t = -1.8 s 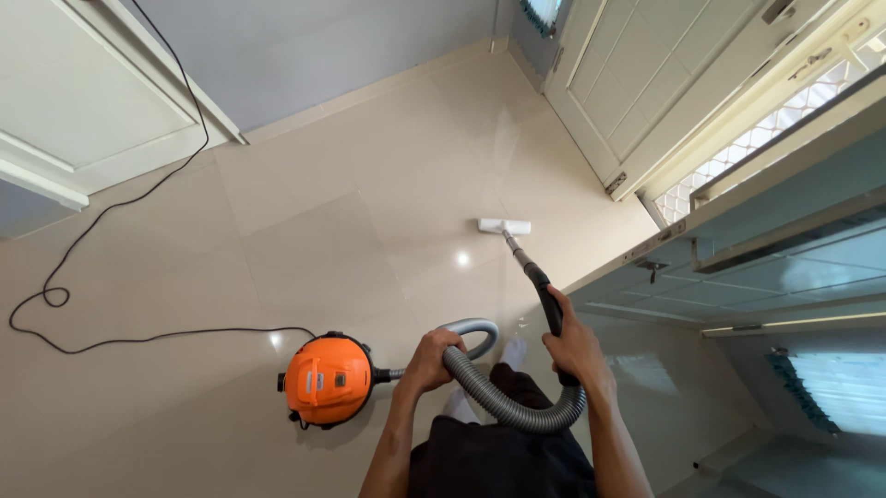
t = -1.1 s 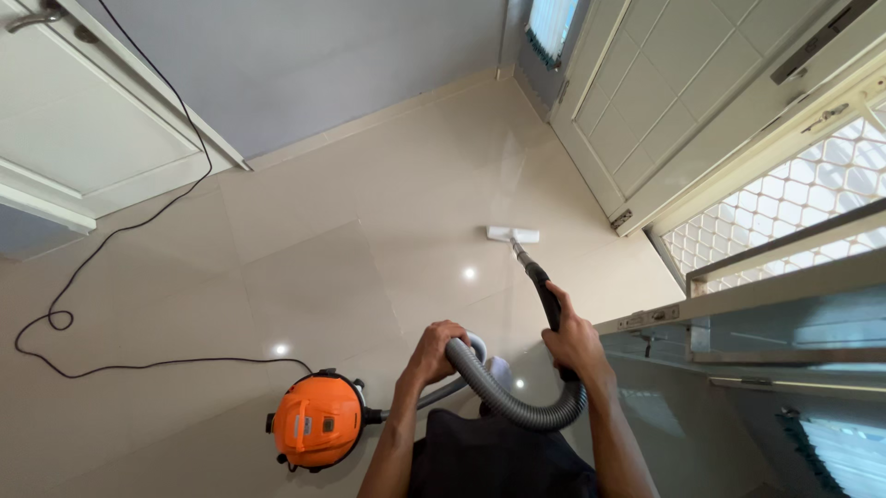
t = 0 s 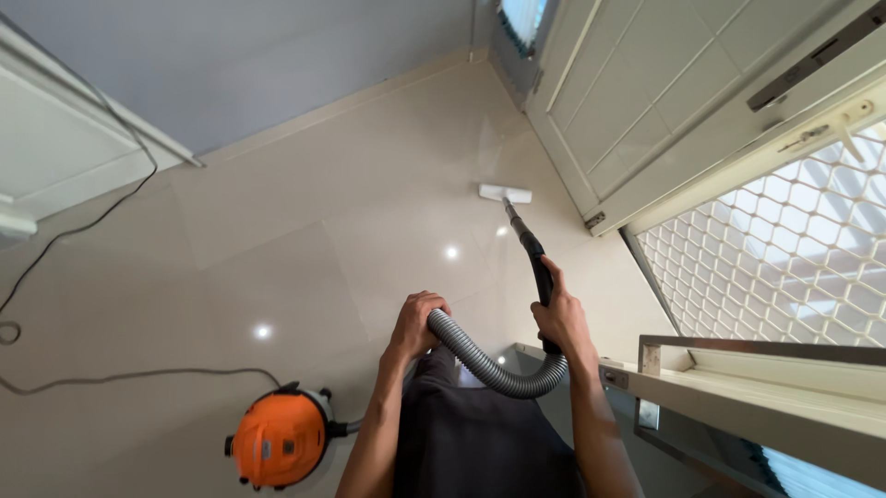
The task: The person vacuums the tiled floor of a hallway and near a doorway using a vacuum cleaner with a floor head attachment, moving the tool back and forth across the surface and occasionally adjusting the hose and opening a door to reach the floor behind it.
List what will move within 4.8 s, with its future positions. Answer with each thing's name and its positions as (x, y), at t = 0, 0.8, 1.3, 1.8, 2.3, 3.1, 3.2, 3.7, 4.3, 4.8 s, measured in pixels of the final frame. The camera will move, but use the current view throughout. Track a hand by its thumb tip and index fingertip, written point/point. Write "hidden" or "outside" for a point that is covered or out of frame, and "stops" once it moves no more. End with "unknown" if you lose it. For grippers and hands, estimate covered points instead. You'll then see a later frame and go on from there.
vacuum wand with black handle and white floor head: (533, 250) (549, 195) (500, 157) (482, 132) (508, 91) (525, 79) (529, 76) (529, 67) (517, 65) (497, 84)
grey ribbed vacuum hose: (487, 372) (482, 294) (456, 266) (457, 248) (481, 213) (518, 196) (520, 191) (525, 182) (514, 192) (500, 204)
orange vacuum canister: (280, 440) (280, 440) (280, 440) (280, 440) (292, 316) (320, 302) (320, 312) (308, 328) stops
left hand: (444, 327)/(443, 319) (455, 245)/(459, 239) (426, 227)/(431, 219) (421, 225)/(424, 217) (437, 207)/(440, 197) (476, 192)/(475, 185) (481, 195)/(478, 187) (483, 186)/(480, 177) (472, 197)/(470, 190) (459, 210)/(456, 204)
right hand: (542, 309)/(550, 257) (541, 254)/(561, 202) (503, 220)/(511, 167) (495, 189)/(497, 138) (516, 145)/(526, 98) (549, 134)/(545, 88) (549, 127)/(547, 80) (551, 120)/(548, 73) (538, 120)/(538, 73) (523, 135)/(517, 88)

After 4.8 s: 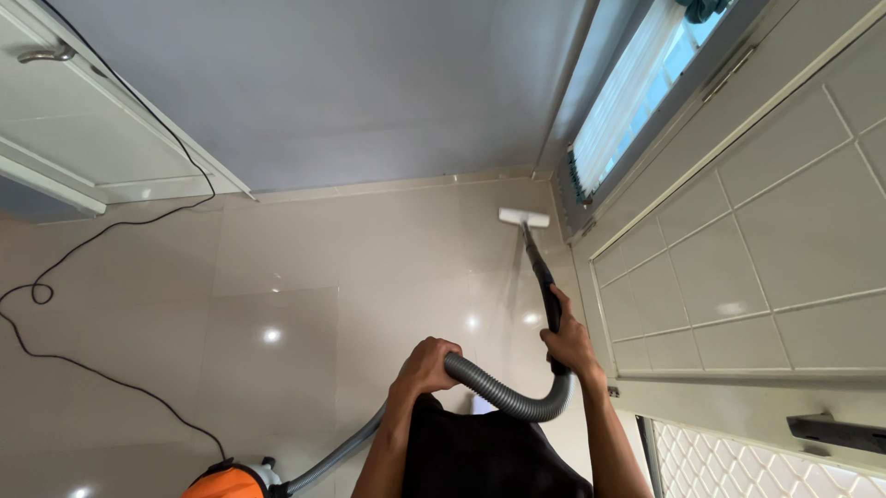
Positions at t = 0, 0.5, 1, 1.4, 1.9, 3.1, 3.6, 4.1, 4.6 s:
vacuum wand with black handle and white floor head: (541, 273) (513, 302) (482, 308) (482, 288) (486, 286) (564, 438) outside outside outside
grey ribbed vacuum hose: (498, 394) (468, 428) (449, 443) (445, 422) (442, 419) outside outside outside outside
left hand: (456, 377)/(456, 370) (425, 391)/(426, 383) (406, 409)/(409, 399) (407, 410)/(406, 400) (402, 413)/(402, 402) (412, 438)/(420, 437) outside outside outside
right hand: (548, 335)/(560, 284) (519, 368)/(531, 311) (495, 378)/(496, 319) (486, 350)/(499, 298) (489, 348)/(505, 300) outside/(575, 478) outside outside outside

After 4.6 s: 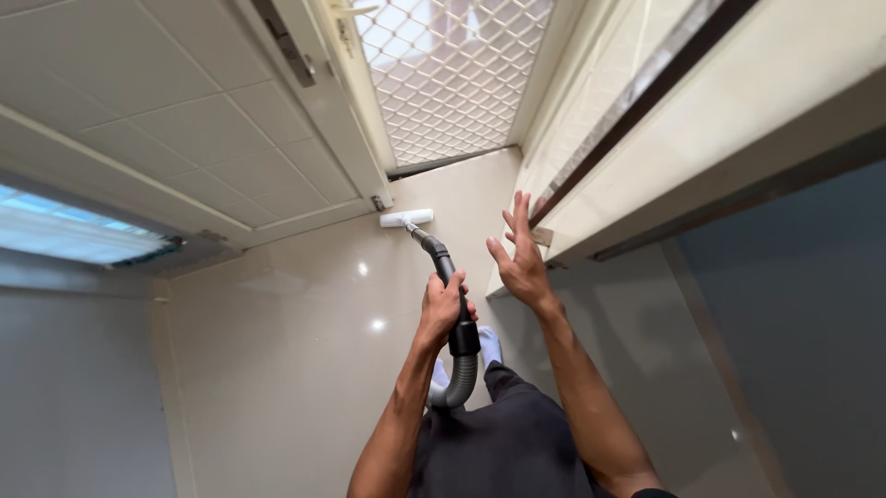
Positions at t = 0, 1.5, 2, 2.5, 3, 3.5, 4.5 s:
vacuum wand with black handle and white floor head: (442, 261) (565, 177) (654, 134) (674, 88) (700, 54) (732, 18) (666, 53)
grey ribbed vacuum hose: (458, 389) (543, 297) (635, 267) (654, 223) (683, 178) (712, 151) (664, 175)
cream panelled door with long metal handle: (651, 111) outside outside outside outside outside outside
left hand: (461, 272)/(456, 284) (584, 188)/(574, 197) (676, 145)/(667, 156) (699, 100)/(695, 113) (727, 69)/(720, 79) (763, 34)/(747, 47) (694, 63)/(679, 75)
right hand: (491, 240)/(528, 192) (681, 158)/(692, 185) (809, 111)/(810, 124) (819, 72)/(819, 86) (870, 27)/(870, 44) outside (739, 68)/(735, 78)

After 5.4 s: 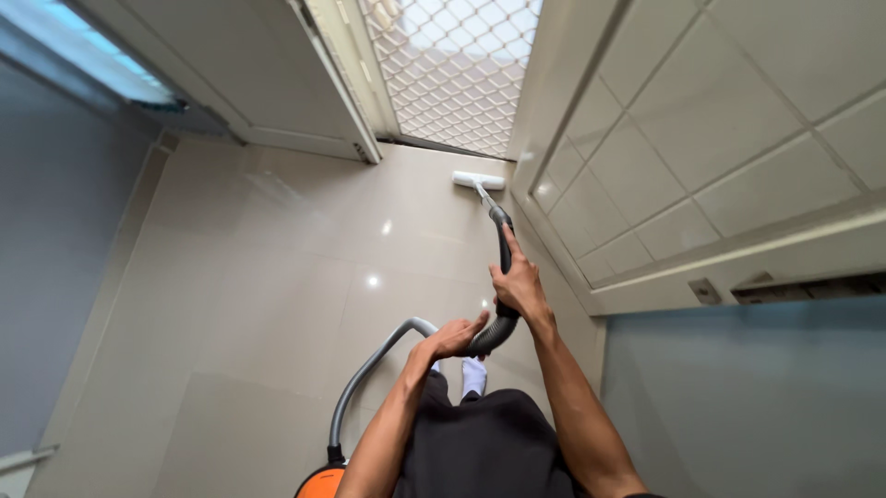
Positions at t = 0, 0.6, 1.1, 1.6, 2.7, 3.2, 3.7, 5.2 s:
vacuum wand with black handle and white floor head: (501, 225) (496, 232) (503, 241) (496, 235) (388, 258) (329, 286) (235, 346) (208, 326)
grey ribbed vacuum hose: (487, 339) (451, 343) (448, 339) (464, 359) (435, 367) (438, 346) (386, 312) (314, 268)
left hand: (485, 314)/(476, 349) (432, 363)/(404, 351) (379, 317)/(383, 311) (420, 344)/(420, 334) (403, 254)/(411, 263) (347, 289)/(355, 294) (259, 344)/(269, 352) (232, 328)/(223, 345)
right hand: (494, 266)/(510, 223) (494, 279)/(507, 227) (511, 290)/(519, 237) (502, 280)/(524, 245) (408, 330)/(415, 285) (415, 351)/(398, 297) (416, 302)/(411, 267) (320, 231)/(300, 213)

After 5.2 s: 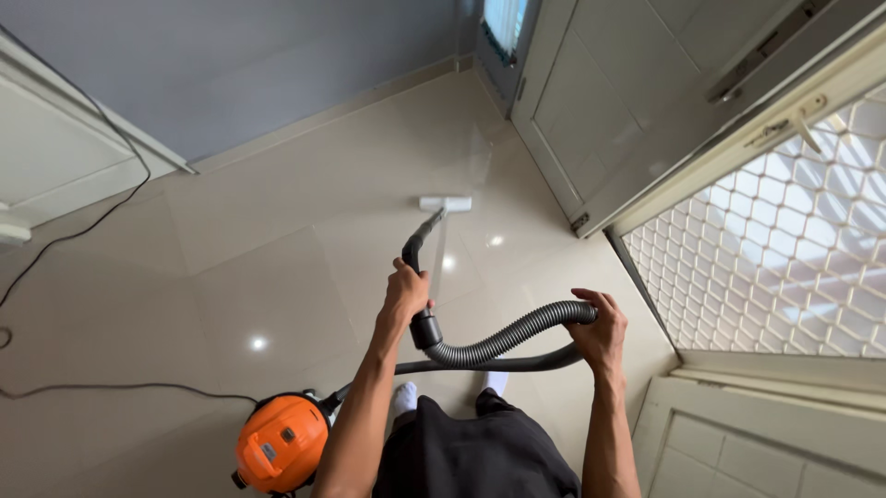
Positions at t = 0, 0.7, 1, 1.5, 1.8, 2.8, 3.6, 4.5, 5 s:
vacuum wand with black handle and white floor head: (413, 249) (428, 247) (427, 246) (405, 263) (410, 248) (383, 272) (366, 247) (356, 205) (353, 199)
grey ribbed vacuum hose: (526, 328) (530, 322) (524, 320) (512, 325) (500, 313) (496, 310) (479, 270) (449, 231) (450, 221)
left hand: (424, 274)/(400, 268) (438, 276)/(420, 275) (437, 278)/(418, 277) (417, 285)/(398, 285) (422, 276)/(402, 276) (399, 292)/(381, 301) (385, 267)/(373, 280) (377, 226)/(363, 237) (373, 222)/(363, 229)
right hand: (565, 316)/(573, 291) (558, 303)/(562, 286) (555, 300)/(561, 287) (543, 296)/(549, 282) (532, 290)/(533, 278) (521, 269)/(519, 258) (496, 224)/(489, 213) (464, 194)/(458, 185) (460, 188)/(456, 179)

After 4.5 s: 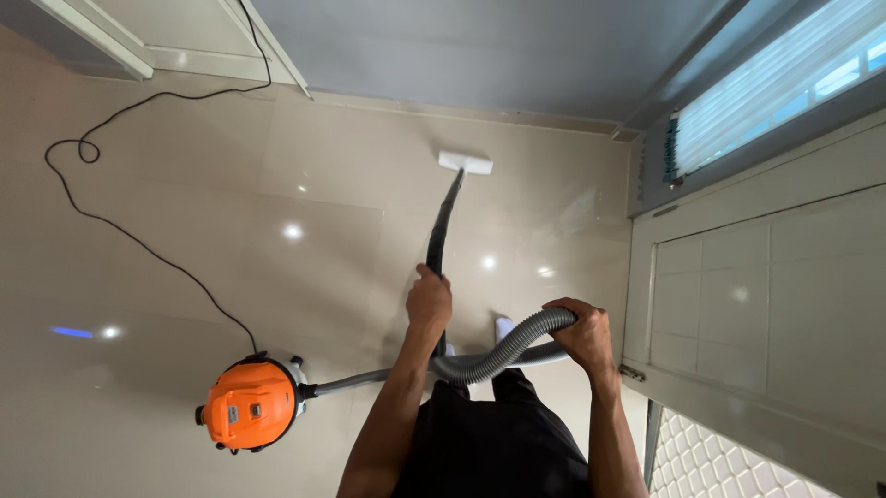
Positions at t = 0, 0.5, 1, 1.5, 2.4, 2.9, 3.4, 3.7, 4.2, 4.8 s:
vacuum wand with black handle and white floor head: (438, 242) (439, 233) (404, 234) (409, 265) (389, 262) (379, 269) (357, 271) (358, 303) (349, 270) (343, 244)
grey ribbed vacuum hose: (511, 346) (517, 335) (511, 325) (512, 346) (488, 345) (478, 351) (462, 352) (470, 367) (464, 333) (456, 283)
left hand: (445, 277)/(425, 276) (444, 269)/(430, 267) (422, 266)/(408, 266) (427, 300)/(409, 300) (405, 297)/(391, 295) (396, 304)/(382, 301) (379, 305)/(362, 303) (379, 335)/(361, 338) (371, 294)/(358, 301) (367, 265)/(354, 276)
right hand: (548, 320)/(549, 307) (549, 311)/(551, 298) (539, 312)/(541, 297) (540, 312)/(533, 301) (518, 319)/(509, 306) (503, 318)/(499, 304) (489, 322)/(483, 307) (486, 322)/(475, 306) (491, 296)/(485, 280) (479, 253)/(471, 238)

